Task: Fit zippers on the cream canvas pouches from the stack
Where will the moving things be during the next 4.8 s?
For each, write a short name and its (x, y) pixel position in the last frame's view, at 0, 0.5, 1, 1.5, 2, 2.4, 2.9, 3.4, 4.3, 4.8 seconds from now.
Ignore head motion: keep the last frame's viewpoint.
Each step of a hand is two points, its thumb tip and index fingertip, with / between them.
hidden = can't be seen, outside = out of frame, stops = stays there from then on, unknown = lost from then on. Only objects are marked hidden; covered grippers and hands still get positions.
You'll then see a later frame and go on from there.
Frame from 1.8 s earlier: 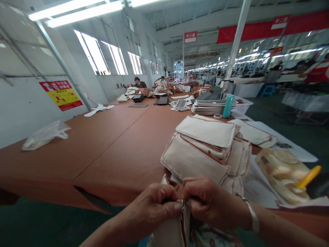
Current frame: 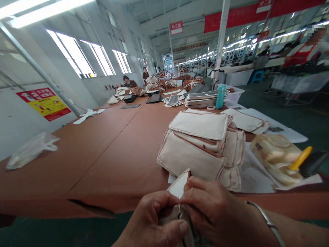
cream canvas pouch with brown lining: (179, 216) (180, 221) (175, 225) (179, 230) (175, 230) (179, 227) (182, 228) (181, 232) (188, 234) outside
left hand: (191, 228)/(185, 218) (185, 219)/(176, 227) (179, 221)/(174, 220) (184, 230)/(179, 235) (180, 216)/(178, 222) (175, 206)/(172, 216) (174, 203)/(175, 217) (180, 199)/(174, 219) (184, 211)/(177, 227) (168, 213)/(158, 225)
right hand: (186, 206)/(184, 215) (188, 212)/(183, 218) (184, 200)/(187, 206) (189, 220)/(186, 226) (181, 219)/(183, 212) (178, 195)/(186, 208) (182, 204)/(181, 205) (188, 208)/(186, 216) (191, 214)/(202, 222) (184, 217)/(188, 219)

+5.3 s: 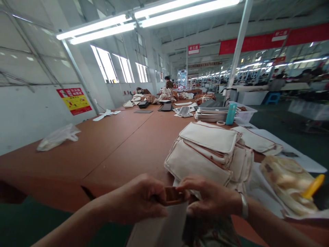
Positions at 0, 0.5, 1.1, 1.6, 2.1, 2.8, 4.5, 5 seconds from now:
cream canvas pouch with brown lining: (162, 225) (175, 220) (184, 214) (190, 211) (192, 216) (193, 220) (254, 131) (261, 139)
left hand: (165, 215)/(155, 212) (173, 203)/(168, 199) (185, 192)/(184, 200) (193, 189)/(189, 195) (187, 190)/(188, 199) (198, 193)/(193, 204) (201, 166)/(206, 159) (209, 165)/(208, 167)
right hand: (189, 217)/(185, 203) (186, 210)/(187, 207) (193, 188)/(196, 195) (197, 178)/(196, 190) (192, 191)/(194, 193) (202, 195)/(200, 197) (261, 123)/(259, 122) (208, 154)/(205, 146)

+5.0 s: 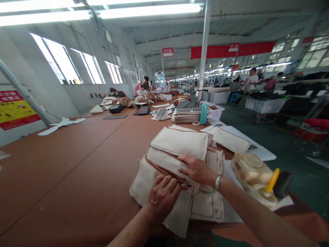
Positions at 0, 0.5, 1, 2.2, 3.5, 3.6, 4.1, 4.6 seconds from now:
cream canvas pouch with brown lining: (163, 192) (151, 205) (135, 231) (123, 232) outside outside outside outside
left hand: (180, 188)/(180, 190) (149, 212)/(152, 215) (132, 209)/(135, 211) (121, 208)/(120, 214) (111, 217)/(108, 220) (106, 215)/(101, 223) outside outside
right hand: (180, 171)/(177, 160) (177, 178)/(172, 168) (148, 212)/(143, 194) (135, 202)/(134, 199) (146, 210)/(136, 196) (137, 218)/(130, 203) outside outside

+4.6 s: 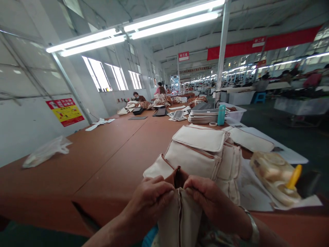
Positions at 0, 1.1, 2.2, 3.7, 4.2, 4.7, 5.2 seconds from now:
cream canvas pouch with brown lining: (179, 216) (188, 215) (189, 217) (165, 193) (167, 212) (173, 206) (177, 210)
left hand: (174, 194)/(172, 205) (179, 201)/(182, 207) (189, 202)/(185, 212) (146, 194)/(154, 198) (169, 203)/(170, 202) (177, 194)/(175, 196) (177, 195)/(178, 199)
right hand: (187, 192)/(188, 201) (187, 198)/(187, 199) (192, 203)/(199, 212) (175, 200)/(177, 190) (176, 191)/(177, 199) (181, 181)/(182, 192) (179, 190)/(183, 197)

